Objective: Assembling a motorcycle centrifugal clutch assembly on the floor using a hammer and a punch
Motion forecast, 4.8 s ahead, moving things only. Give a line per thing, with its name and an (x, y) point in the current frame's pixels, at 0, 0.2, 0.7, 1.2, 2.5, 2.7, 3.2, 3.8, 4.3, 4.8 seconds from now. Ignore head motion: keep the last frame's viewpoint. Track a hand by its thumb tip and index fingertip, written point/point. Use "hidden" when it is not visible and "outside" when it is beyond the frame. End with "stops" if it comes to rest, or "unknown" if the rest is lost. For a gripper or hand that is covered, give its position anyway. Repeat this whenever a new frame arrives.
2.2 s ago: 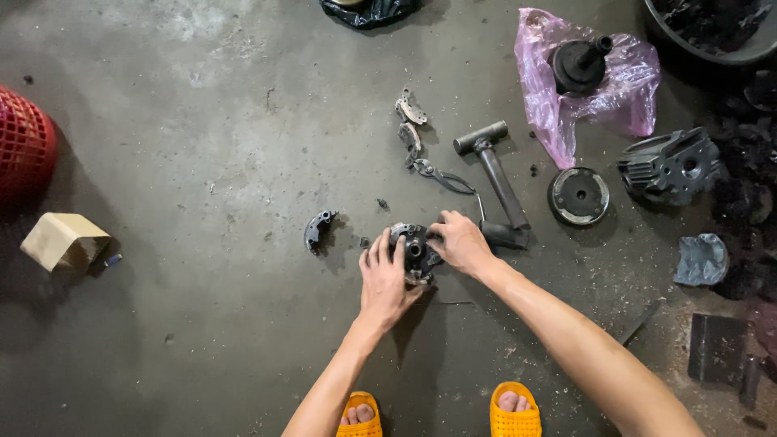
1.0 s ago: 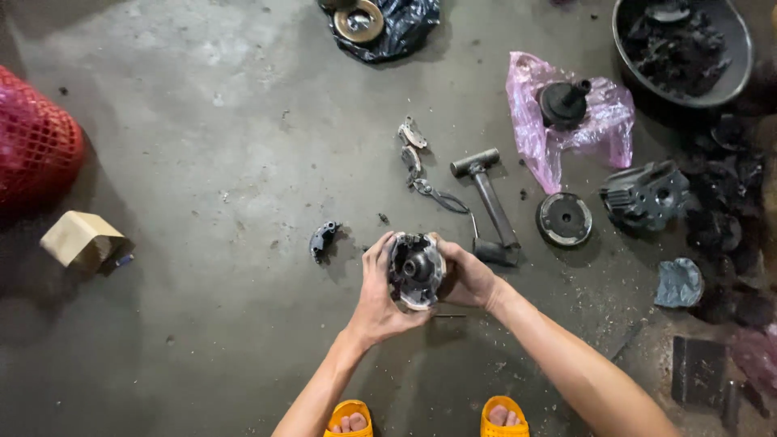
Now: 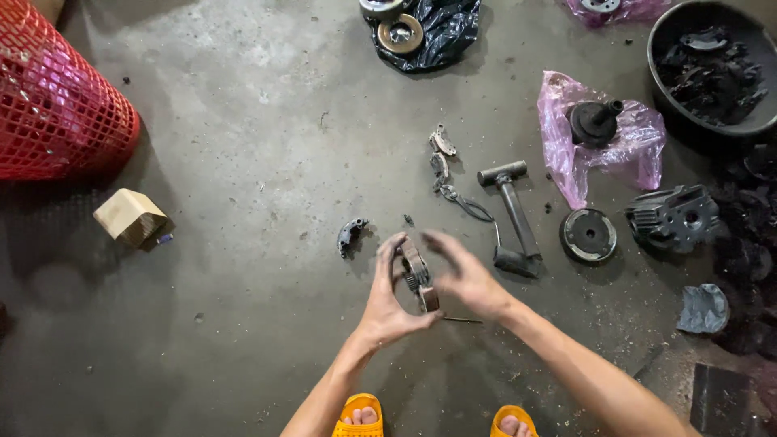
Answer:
round centrifugal clutch assembly: (418, 274) (428, 281) (422, 265) (420, 256) (422, 255) (421, 254) (420, 258) (420, 247) stops
left hand: (444, 316)/(404, 234) (434, 304)/(427, 249) (444, 310)/(408, 229) (442, 310)/(411, 232) (440, 307)/(413, 228) (442, 304)/(417, 233) (438, 301)/(420, 231) (433, 301)/(411, 218) (440, 305)/(415, 226) (438, 299)/(395, 222)
right hand: (429, 289)/(423, 235) (424, 248)/(406, 261) (426, 298)/(423, 235) (420, 303)/(421, 234) (422, 296)/(421, 227) (420, 297)/(422, 232) (425, 302)/(427, 221) (420, 293)/(416, 218) (425, 307)/(422, 230) (433, 272)/(416, 226)

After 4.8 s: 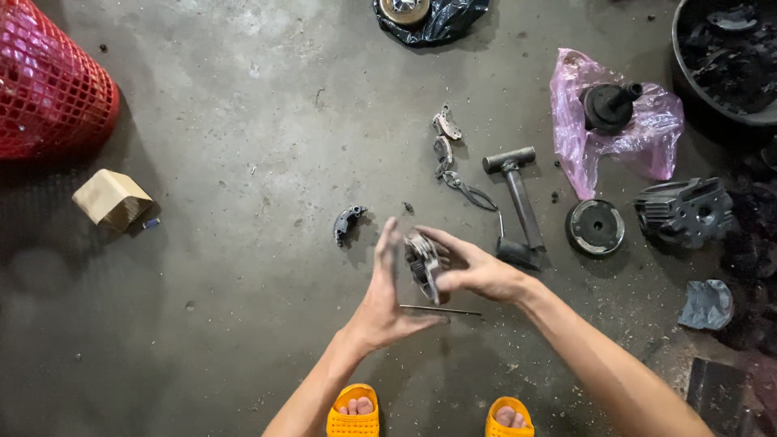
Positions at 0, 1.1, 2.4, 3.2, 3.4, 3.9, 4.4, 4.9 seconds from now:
round centrifugal clutch assembly: (424, 265) (432, 256) (455, 255) stops
metal pliers: (470, 192) (470, 192) (475, 218) (440, 267) (438, 268) (438, 265) (438, 263) (460, 267)
small dark spring: (390, 237) (390, 237) (396, 245) (422, 250) (422, 252) (422, 251) (428, 247) (407, 260)
left hand: (443, 311)/(400, 232) (427, 289)/(452, 256) (389, 244)/(387, 235) (417, 264)/(414, 251) (420, 268)/(417, 256) (422, 268)/(419, 258) (425, 262)/(424, 253) (403, 265)/(399, 263)
right hand: (439, 285)/(420, 229) (480, 211)/(483, 181) (473, 228)/(471, 255) (448, 283)/(452, 297) (446, 285)/(446, 295) (437, 289)/(443, 285) (436, 281)/(444, 294) (455, 273)/(450, 283)

